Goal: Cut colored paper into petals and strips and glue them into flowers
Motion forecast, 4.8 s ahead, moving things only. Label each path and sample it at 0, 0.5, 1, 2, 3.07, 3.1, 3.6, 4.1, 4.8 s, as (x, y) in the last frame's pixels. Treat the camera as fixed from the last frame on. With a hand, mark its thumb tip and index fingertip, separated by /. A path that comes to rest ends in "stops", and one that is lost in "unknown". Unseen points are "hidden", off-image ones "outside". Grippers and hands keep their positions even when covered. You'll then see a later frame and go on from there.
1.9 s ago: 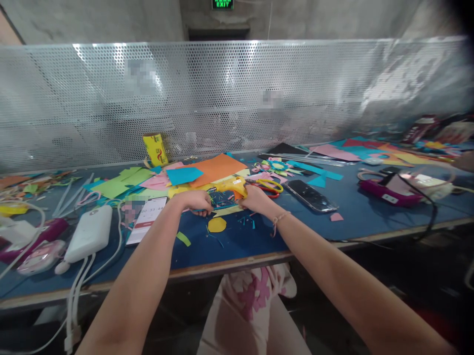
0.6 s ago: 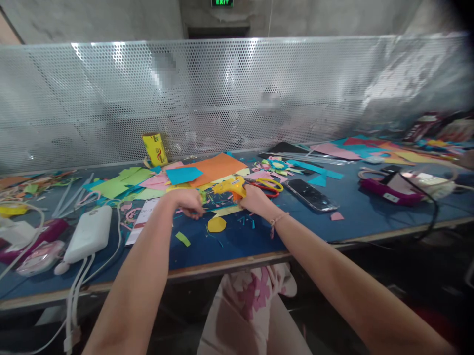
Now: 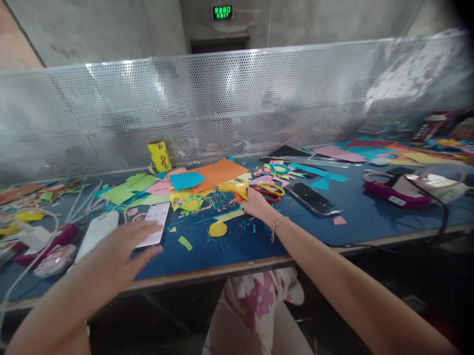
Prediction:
yellow hot glue gun: (236, 187) (236, 188) (235, 188) (233, 190) (232, 193) (232, 193) (231, 194) (231, 194) (252, 183)
right hand: (240, 201)/(241, 197) (237, 204)/(242, 197) (235, 203)/(240, 195) (233, 203)/(240, 197) (233, 207)/(241, 199) (233, 207)/(241, 199) (234, 208)/(241, 199) (230, 207)/(240, 199) (258, 196)/(260, 186)

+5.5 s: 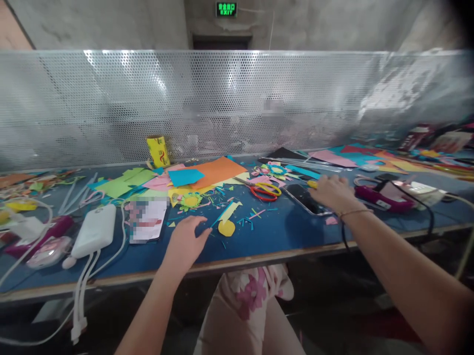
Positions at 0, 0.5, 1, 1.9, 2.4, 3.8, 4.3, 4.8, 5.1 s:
yellow hot glue gun: (314, 184) (337, 191) (337, 191) (337, 191) (337, 191) (337, 191) (337, 191) (337, 191) hidden
pale yellow paper strip with blue trim: (229, 211) (229, 212) (229, 207) (228, 201) (231, 203) (239, 188) (243, 185) (250, 180) (254, 176)
left hand: (209, 227)/(209, 222) (219, 224)/(219, 213) (220, 217)/(218, 208) (234, 193)/(229, 195) (235, 195)/(230, 200) (235, 200)/(229, 198) (235, 204)/(231, 203) (234, 202)/(227, 208) (228, 204)/(226, 205)
right hand: (302, 189)/(305, 185) (236, 209)/(240, 206) (233, 202)/(237, 202) (228, 190)/(230, 187) (228, 187)/(232, 191) (232, 183)/(230, 181) (238, 178)/(234, 176) (247, 173)/(247, 173) (259, 166)/(266, 173)

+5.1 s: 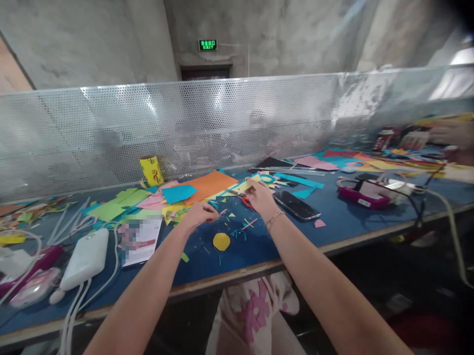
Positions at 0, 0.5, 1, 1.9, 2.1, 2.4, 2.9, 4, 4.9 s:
pale yellow paper strip with blue trim: (241, 187) (231, 198) (222, 198) (189, 188) (179, 187) (177, 187) (178, 186) stops
red and yellow scissors: (257, 198) (257, 198) (257, 198) (241, 191) (235, 195) (225, 203) (220, 208) stops
left hand: (221, 216)/(219, 217) (214, 198)/(207, 211) (224, 206)/(219, 208) (197, 189)/(196, 189) (189, 187)/(186, 186) (188, 186)/(185, 185) (189, 185)/(187, 184) (195, 186)/(191, 186) (194, 186)/(192, 188)
right hand: (245, 177)/(253, 183) (223, 196)/(225, 196) (218, 199)/(220, 196) (237, 198)/(241, 201) unknown

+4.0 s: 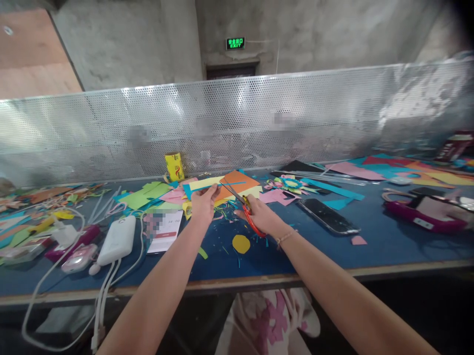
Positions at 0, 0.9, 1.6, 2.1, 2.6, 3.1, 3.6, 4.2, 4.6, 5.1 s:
right hand: (237, 211)/(244, 206) (235, 211)/(244, 208) (235, 209)/(244, 211) (234, 209)/(244, 214) (237, 208)/(245, 216) stops

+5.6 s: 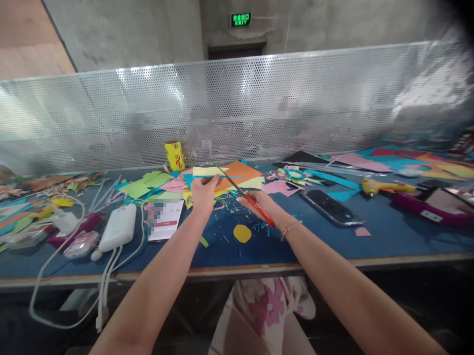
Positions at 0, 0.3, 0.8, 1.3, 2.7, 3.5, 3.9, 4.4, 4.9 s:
pale yellow paper strip with blue trim: (207, 172) (205, 171) (205, 172) (215, 174) (247, 185) hidden hidden hidden hidden
red and yellow scissors: (247, 197) (246, 197) (261, 193) hidden (280, 199) stops
left hand: (219, 175)/(219, 176) (219, 174)/(217, 175) (218, 177)/(211, 180) (228, 180)/(220, 182) (245, 200)/(244, 204) (247, 198)/(239, 168) (244, 200)/(239, 168) (247, 201)/(240, 168) (253, 199)/(241, 167)
right hand: (236, 199)/(250, 207) (235, 199)/(250, 207) (258, 194)/(266, 197) unknown

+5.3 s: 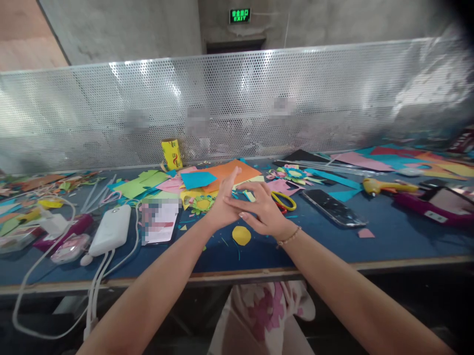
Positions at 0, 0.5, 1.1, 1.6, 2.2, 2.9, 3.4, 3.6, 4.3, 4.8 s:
left hand: (255, 209)/(243, 168) (259, 214)/(253, 175) (254, 210)/(263, 185) (250, 209)/(261, 197) (235, 192)/(239, 183) (231, 192)/(236, 182) (238, 187)/(236, 192) (196, 205)/(201, 203) (166, 243)/(157, 218) (167, 242)/(156, 218)
right hand: (240, 213)/(224, 200) (240, 207)/(229, 185) (231, 211)/(225, 197) (232, 205)/(224, 205) (231, 184)/(228, 181) (246, 179)/(245, 184) (254, 184)/(260, 188) (255, 178)/(260, 188) (252, 178)/(259, 189) (255, 185)/(261, 188)

